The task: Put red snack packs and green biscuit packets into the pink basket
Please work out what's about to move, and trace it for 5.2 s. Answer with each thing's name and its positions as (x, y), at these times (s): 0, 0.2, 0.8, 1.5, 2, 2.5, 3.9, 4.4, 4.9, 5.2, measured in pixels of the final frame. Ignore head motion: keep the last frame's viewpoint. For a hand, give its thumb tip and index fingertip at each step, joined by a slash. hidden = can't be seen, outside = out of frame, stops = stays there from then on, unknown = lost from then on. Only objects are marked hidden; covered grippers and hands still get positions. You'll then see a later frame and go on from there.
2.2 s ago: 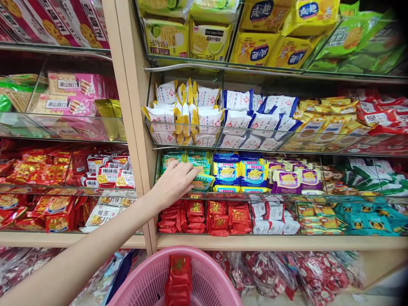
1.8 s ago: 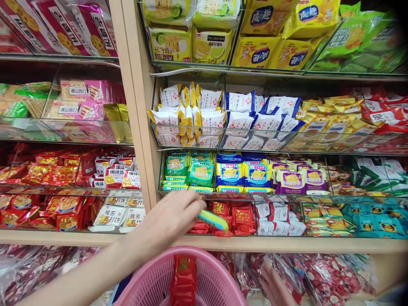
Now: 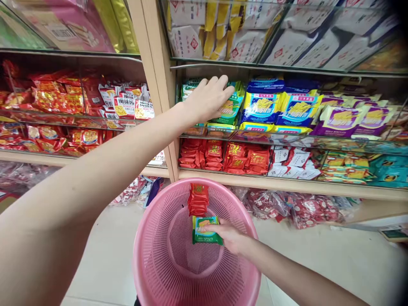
green biscuit packet: (207, 230) (184, 234) (197, 233) (208, 221) (210, 222) (208, 226) (211, 220) (211, 222) (215, 226) (215, 226)
green biscuit packet: (229, 107) (229, 107) (229, 107) (229, 107) (229, 107) (229, 107) (231, 111) (228, 110) (222, 117) (215, 191)
left hand: (222, 112)/(231, 98) (224, 109)/(230, 101) (222, 114)/(231, 103) (222, 114)/(231, 105) (223, 117)/(232, 110) (223, 117)/(232, 111) (224, 119)/(233, 111) (222, 118)/(231, 112) (220, 129)/(223, 118) (212, 197)/(215, 186)
right hand: (201, 229)/(202, 222) (188, 233)/(191, 225) (204, 229)/(209, 224) (215, 218)/(218, 216) (218, 221)/(219, 220) (216, 226)/(218, 226) (214, 222)/(218, 226) (212, 235)/(215, 230) unknown

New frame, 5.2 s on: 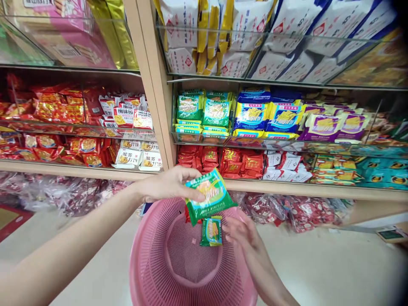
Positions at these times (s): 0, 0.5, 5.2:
green biscuit packet: (210, 196) (213, 250) (213, 227)
green biscuit packet: (217, 111) (217, 111) (213, 138)
left hand: (208, 201)/(211, 191) (221, 241)/(219, 227) (197, 127)/(194, 135)
right hand: (233, 225)/(236, 212) (222, 244)/(219, 235) (216, 249)/(215, 245)

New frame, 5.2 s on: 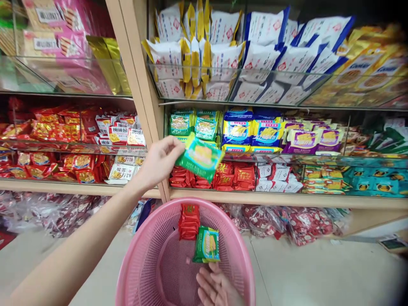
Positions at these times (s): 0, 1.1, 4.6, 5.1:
green biscuit packet: (201, 157) (208, 246) (207, 240) hidden
green biscuit packet: (180, 124) (180, 124) (187, 122) (205, 244)
left hand: (186, 147)/(184, 154) (213, 227)/(208, 231) (177, 126)/(178, 125) (210, 254)/(204, 243)
right hand: (211, 271)/(211, 266) (218, 261)/(214, 260) unknown

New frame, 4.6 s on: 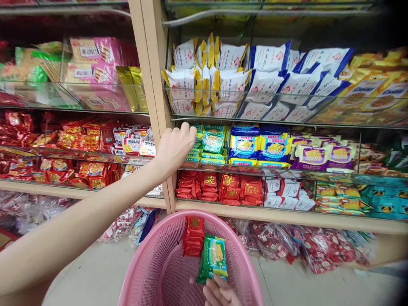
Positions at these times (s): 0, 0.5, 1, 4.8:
green biscuit packet: (196, 136) (211, 262) (214, 277) (217, 250)
left hand: (187, 140)/(188, 139) (217, 273)/(210, 260) (217, 252)/(211, 249) (213, 145)/(204, 142)

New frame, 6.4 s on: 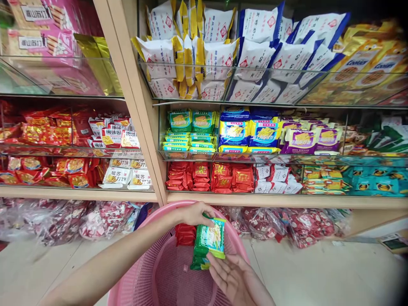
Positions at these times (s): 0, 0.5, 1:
left hand: (218, 229)/(219, 225) (217, 227)/(218, 224) (211, 221)/(216, 221)

